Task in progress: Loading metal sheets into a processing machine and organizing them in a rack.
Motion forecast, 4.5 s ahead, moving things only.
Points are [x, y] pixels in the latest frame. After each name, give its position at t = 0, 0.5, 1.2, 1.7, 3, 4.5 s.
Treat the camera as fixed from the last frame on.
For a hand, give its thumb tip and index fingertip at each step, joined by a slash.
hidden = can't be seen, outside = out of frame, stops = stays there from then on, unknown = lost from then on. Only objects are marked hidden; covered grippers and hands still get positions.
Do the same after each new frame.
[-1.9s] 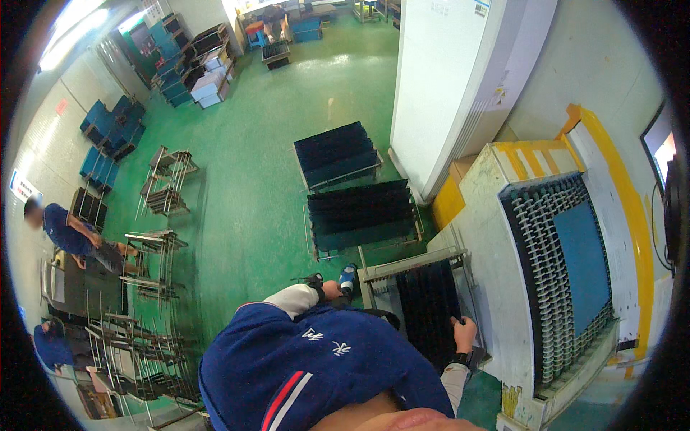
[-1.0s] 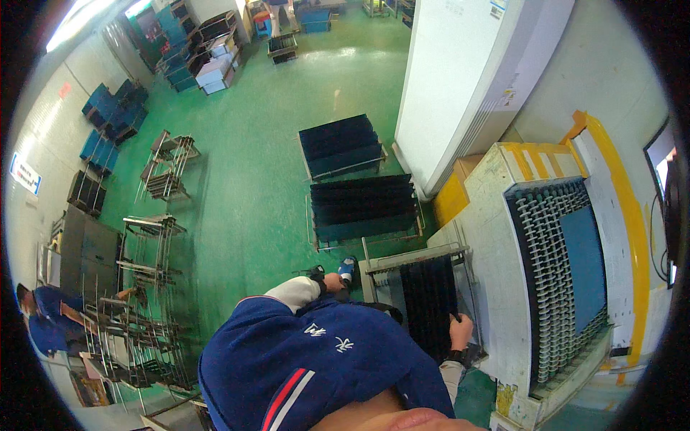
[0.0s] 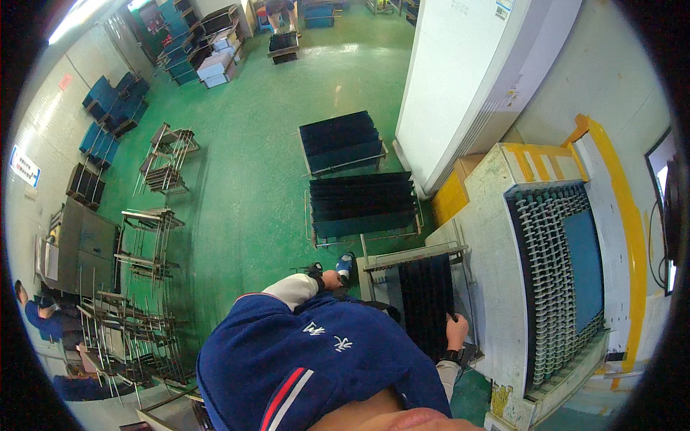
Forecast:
blue metal sheet: [446, 302] [447, 301] [448, 302] [448, 302] [451, 301] [473, 308]
right hand: [448, 315]/[454, 315] [448, 315]/[455, 315] [448, 316]/[456, 315] [450, 314]/[456, 315] [451, 316]/[458, 315] [497, 331]/[504, 332]

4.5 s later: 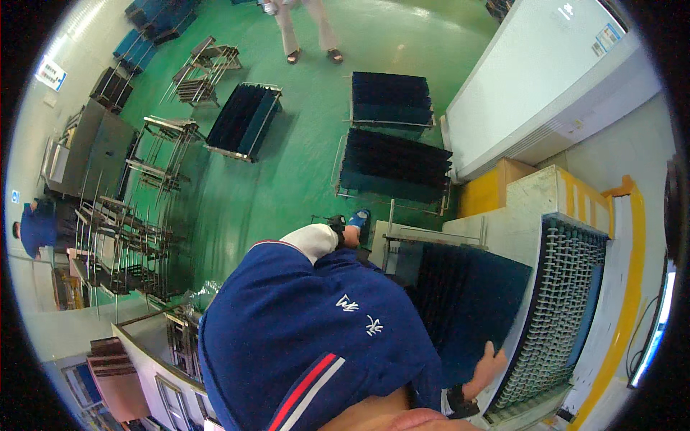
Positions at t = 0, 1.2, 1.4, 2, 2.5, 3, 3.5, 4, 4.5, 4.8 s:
blue metal sheet: [480, 315] [576, 341] [577, 341] [577, 330] stops
blue metal sheet: hidden hidden hidden hidden [437, 300] [442, 295] [451, 307] [526, 341] [522, 340] [537, 329]
left hand: [357, 247]/[354, 243] [347, 234]/[344, 230] [348, 236]/[345, 231] [345, 234]/[340, 230] [346, 241]/[342, 237] [344, 242]/[341, 237] [357, 239]/[353, 234] [360, 239]/[359, 237] [359, 238]/[355, 235] [351, 237]/[347, 234]
right hand: [489, 344]/[493, 347] [537, 341]/[536, 335] [537, 344]/[538, 340] [534, 346]/[540, 350] [443, 317]/[448, 314] [436, 324]/[437, 326] [450, 337]/[452, 340] [489, 389]/[489, 390] [483, 361]/[482, 355] [478, 342]/[473, 338]

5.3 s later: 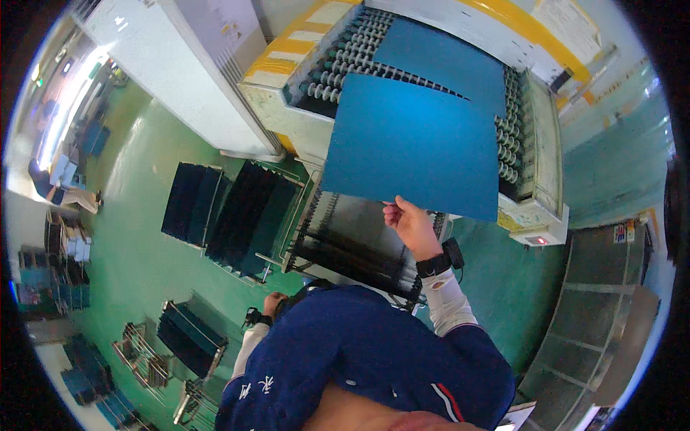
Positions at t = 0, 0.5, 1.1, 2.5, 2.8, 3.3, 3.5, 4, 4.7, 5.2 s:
blue metal sheet: [418, 142] [428, 133] [432, 129] [348, 150] stops
left hand: [286, 296]/[284, 296] [285, 297]/[282, 298] [284, 299]/[281, 300] [156, 349]/[155, 340] [210, 420]/[201, 424] outside outside outside outside [160, 424]/outside
right hand: [402, 198]/[393, 204] [400, 182]/[394, 187] [402, 174]/[396, 178] [399, 168]/[390, 170] [393, 219]/[388, 221] [389, 234]/[389, 234] [388, 234]/[388, 234] [389, 231]/[391, 232] [393, 229]/[394, 228] [394, 228]/[395, 227]

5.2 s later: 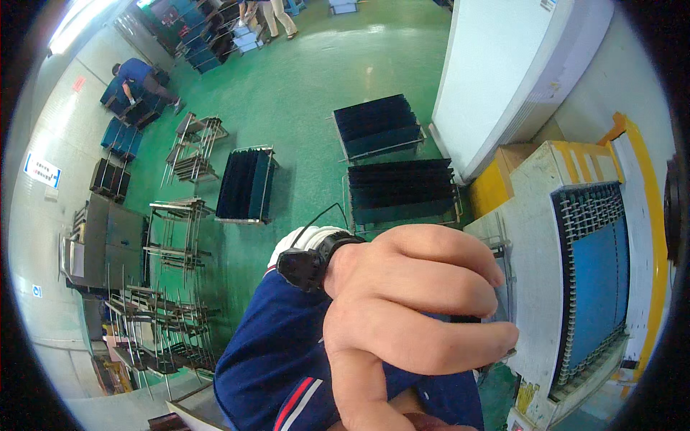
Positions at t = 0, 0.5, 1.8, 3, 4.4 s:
left hand: [466, 368]/outside [462, 352]/outside [508, 281]/[516, 261] [452, 320]/[467, 303] [417, 260]/[414, 233]

